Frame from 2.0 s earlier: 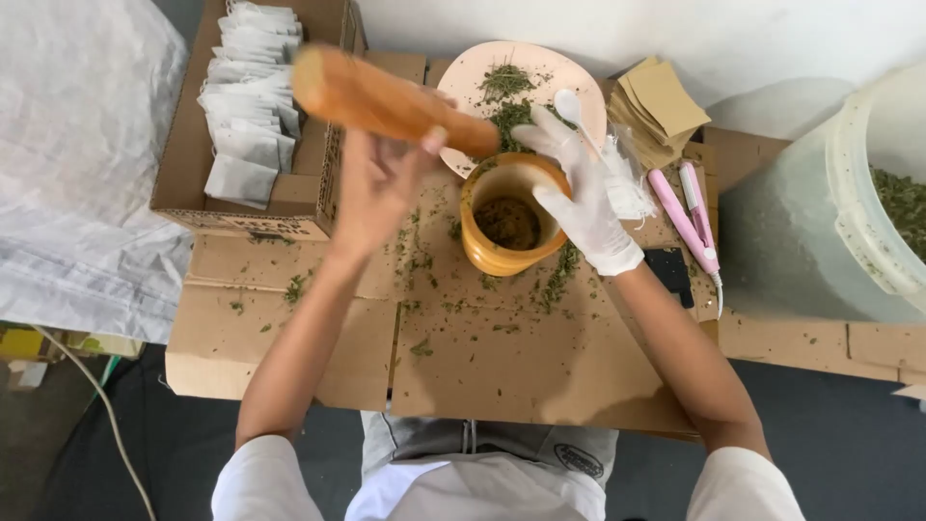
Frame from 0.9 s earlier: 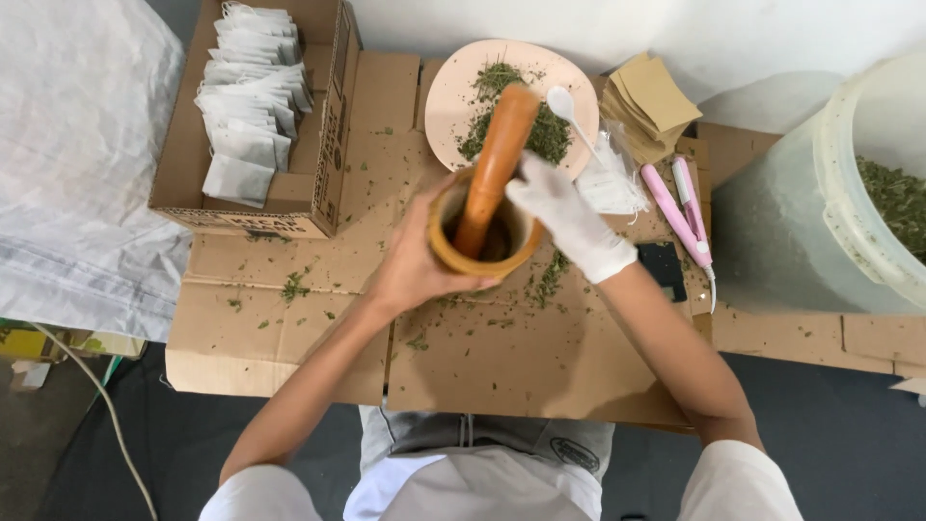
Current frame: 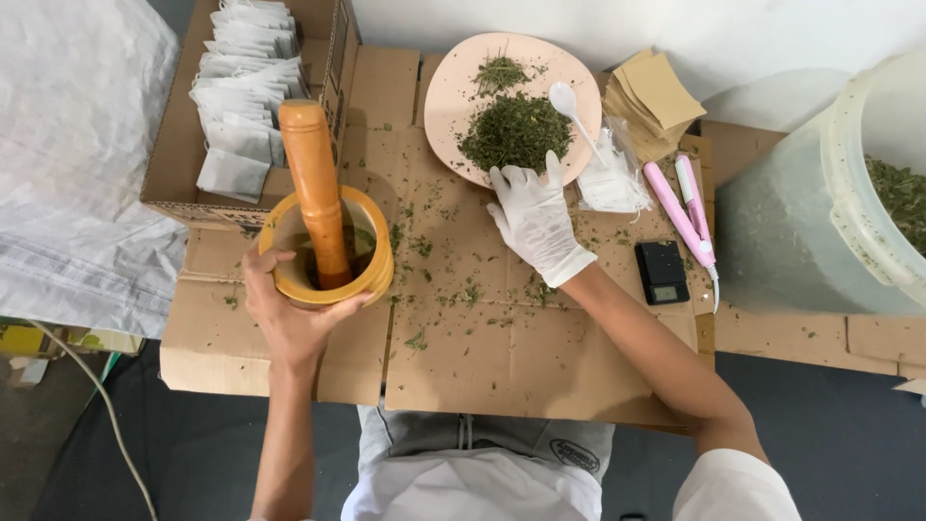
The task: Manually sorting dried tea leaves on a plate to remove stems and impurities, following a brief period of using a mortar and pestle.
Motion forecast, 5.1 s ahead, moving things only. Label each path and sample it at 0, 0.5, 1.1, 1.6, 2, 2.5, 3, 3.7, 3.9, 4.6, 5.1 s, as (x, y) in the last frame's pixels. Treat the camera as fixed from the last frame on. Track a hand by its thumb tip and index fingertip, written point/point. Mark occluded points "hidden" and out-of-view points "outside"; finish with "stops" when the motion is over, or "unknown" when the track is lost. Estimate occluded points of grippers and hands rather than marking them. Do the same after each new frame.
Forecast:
wooden pestle: (318, 195) (317, 199) (214, 214) (216, 203) stops
yellow wooden mortar: (327, 247) (325, 252) (243, 269) (242, 257) stops
pale pink plate: (512, 111) (507, 121) (507, 130) (497, 167) (490, 191) stops
pile of dried tea leaves: (514, 133) (501, 147) (503, 151) (493, 190) (476, 209) (455, 182) (451, 147) (442, 166) (453, 167) (468, 167) (466, 169)
left hand: (367, 295)/(287, 263) (363, 294)/(285, 271) (289, 302)/(199, 291) (295, 270)/(178, 318) (466, 252)/(483, 237) (476, 203)/(490, 188) (481, 214)/(493, 190) (483, 216)/(492, 202) (477, 210)/(486, 202) (477, 208)/(490, 190) (471, 208)/(477, 194)
right hand: (489, 203)/(493, 171) (488, 196)/(494, 193) (490, 202)/(489, 191) (474, 245)/(477, 232) (507, 231)/(512, 208) (486, 242)/(486, 202) (496, 241)/(492, 205) (502, 234)/(497, 209) (500, 235)/(492, 193) (498, 231)/(498, 198) (495, 248)/(490, 217)

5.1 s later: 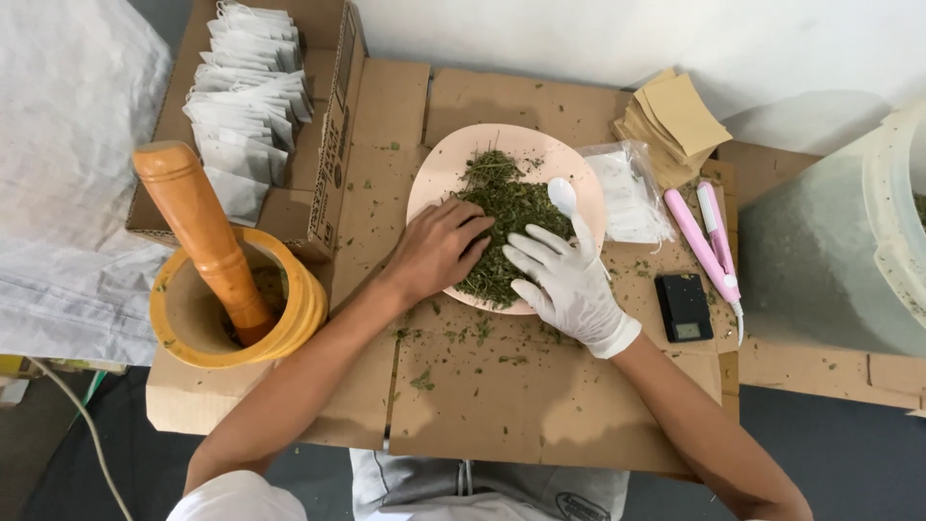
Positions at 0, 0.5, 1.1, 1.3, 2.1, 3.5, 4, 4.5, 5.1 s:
pile of dried tea leaves: (503, 242) (505, 240) (491, 255) (495, 256) (487, 258) (491, 256) (498, 256) (502, 257) (508, 257)
left hand: (484, 240)/(490, 225) (492, 239)/(504, 217) (466, 223)/(482, 199) (466, 226)/(487, 185) (450, 216)/(475, 179) (446, 216)/(475, 206) (480, 245)/(484, 230) (486, 259)/(491, 228) (488, 251)/(491, 236)
right hand: (511, 285)/(504, 250) (506, 279)/(508, 244) (495, 246)/(493, 214) (493, 234)/(493, 194) (485, 248)/(476, 212) (487, 247)/(490, 206) (501, 268)/(506, 226) (505, 248)/(505, 221) (528, 228)/(517, 219)

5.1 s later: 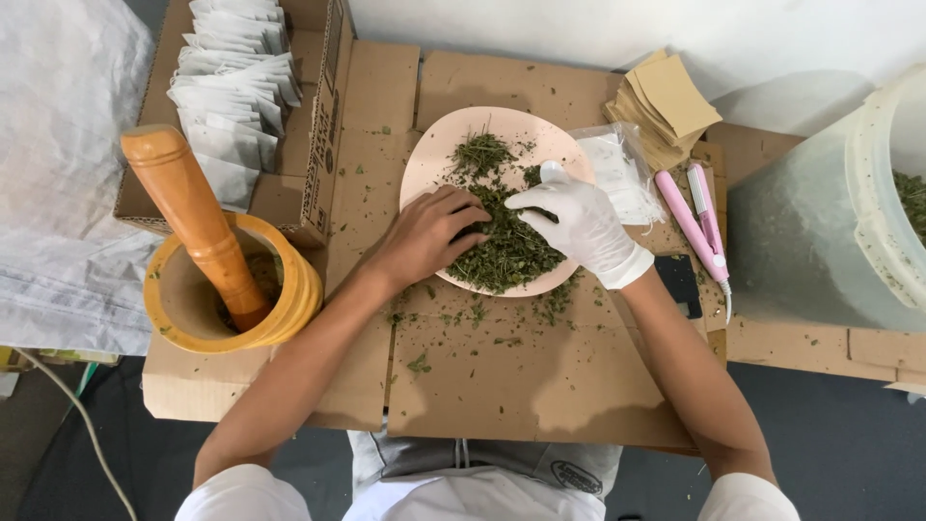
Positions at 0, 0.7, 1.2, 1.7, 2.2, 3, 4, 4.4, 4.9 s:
left hand: (482, 236)/(485, 221) (489, 234)/(491, 220) (498, 239)/(497, 228) (489, 222)/(487, 223) (486, 223)/(486, 222) (480, 223)/(482, 222) (488, 224)/(489, 224) (490, 224)/(495, 217) (484, 213)/(491, 209)
right hand: (521, 213)/(511, 204) (529, 240)/(538, 234) (514, 227)/(519, 223) (512, 229)/(516, 200) (506, 216)/(508, 210) (516, 232)/(518, 225) (504, 216)/(500, 214) (508, 214)/(507, 215) (505, 234)/(513, 236)

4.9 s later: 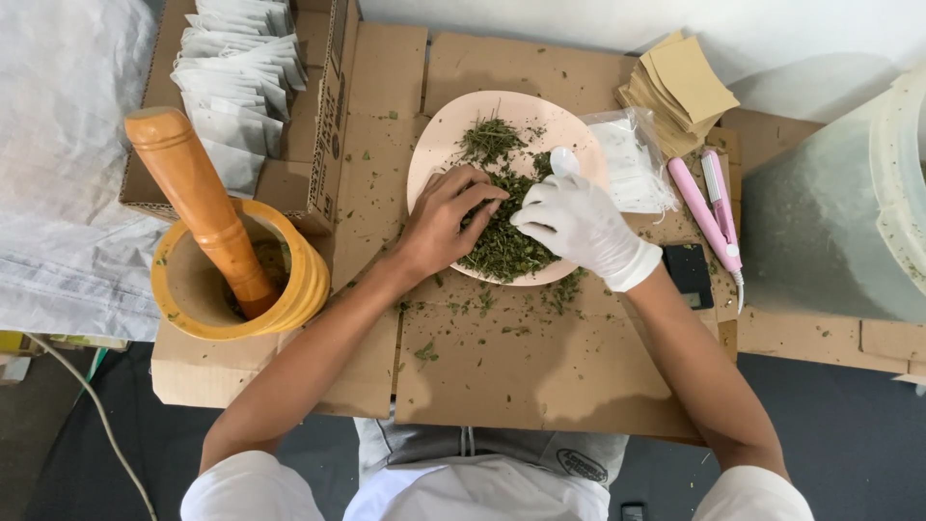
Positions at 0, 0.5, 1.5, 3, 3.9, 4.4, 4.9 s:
left hand: (494, 201)/(501, 197) (494, 205)/(502, 199) (494, 197)/(497, 206) (501, 221)/(500, 197) (487, 213)/(492, 204) (508, 235)/(504, 210) (501, 219)/(501, 217)
right hand: (514, 222)/(522, 224) (519, 212)/(527, 210) (514, 201)/(510, 192) (493, 229)/(492, 200) (532, 220)/(535, 209) (524, 211)/(521, 204) (518, 213)/(514, 204)

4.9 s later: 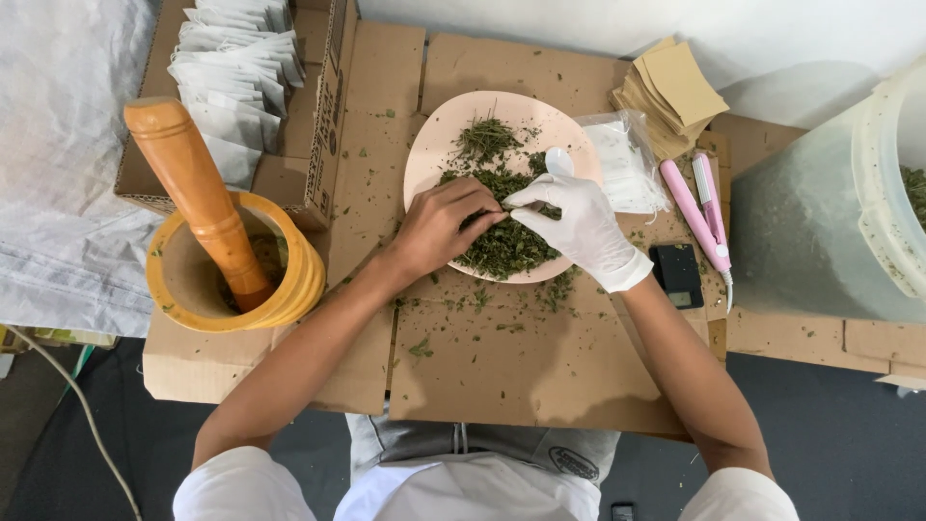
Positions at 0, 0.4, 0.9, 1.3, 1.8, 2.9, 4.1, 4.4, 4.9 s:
left hand: (496, 217)/(497, 214) (497, 212)/(497, 207) (496, 212)/(496, 208) (494, 211)/(498, 210) (492, 200)/(492, 200) (467, 177)/(479, 156) (490, 219)/(497, 197) (489, 216)/(496, 202) (488, 206)/(488, 203)
right hand: (513, 210)/(510, 202) (514, 214)/(507, 204) (513, 213)/(510, 207) (509, 217)/(507, 213) (501, 210)/(502, 188) (511, 119)/(497, 102) (513, 219)/(510, 190) (506, 206)/(503, 199) (511, 196)/(509, 172)

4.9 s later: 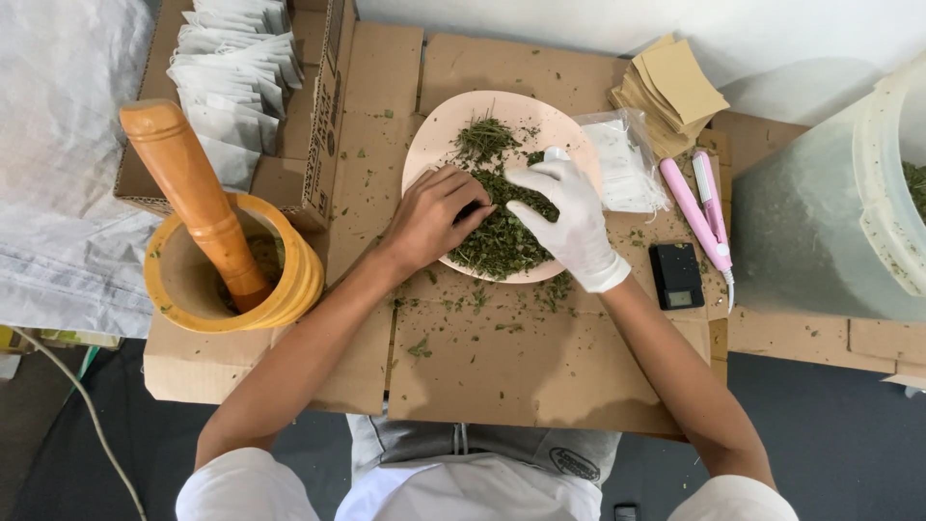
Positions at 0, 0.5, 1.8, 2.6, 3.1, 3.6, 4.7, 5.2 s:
left hand: (486, 207)/(485, 205) (472, 160)/(471, 163) (495, 204)/(501, 192) (492, 180)/(491, 167) (490, 178)/(492, 165) (507, 188)/(510, 178) (481, 145)/(487, 138) (499, 201)/(496, 178)
right hand: (509, 198)/(506, 173) (532, 201)/(530, 182) (534, 202)/(535, 185) (532, 194)/(538, 180) (502, 178)/(506, 175) (527, 170)/(526, 170) (492, 215)/(501, 193) (511, 189)/(517, 167)

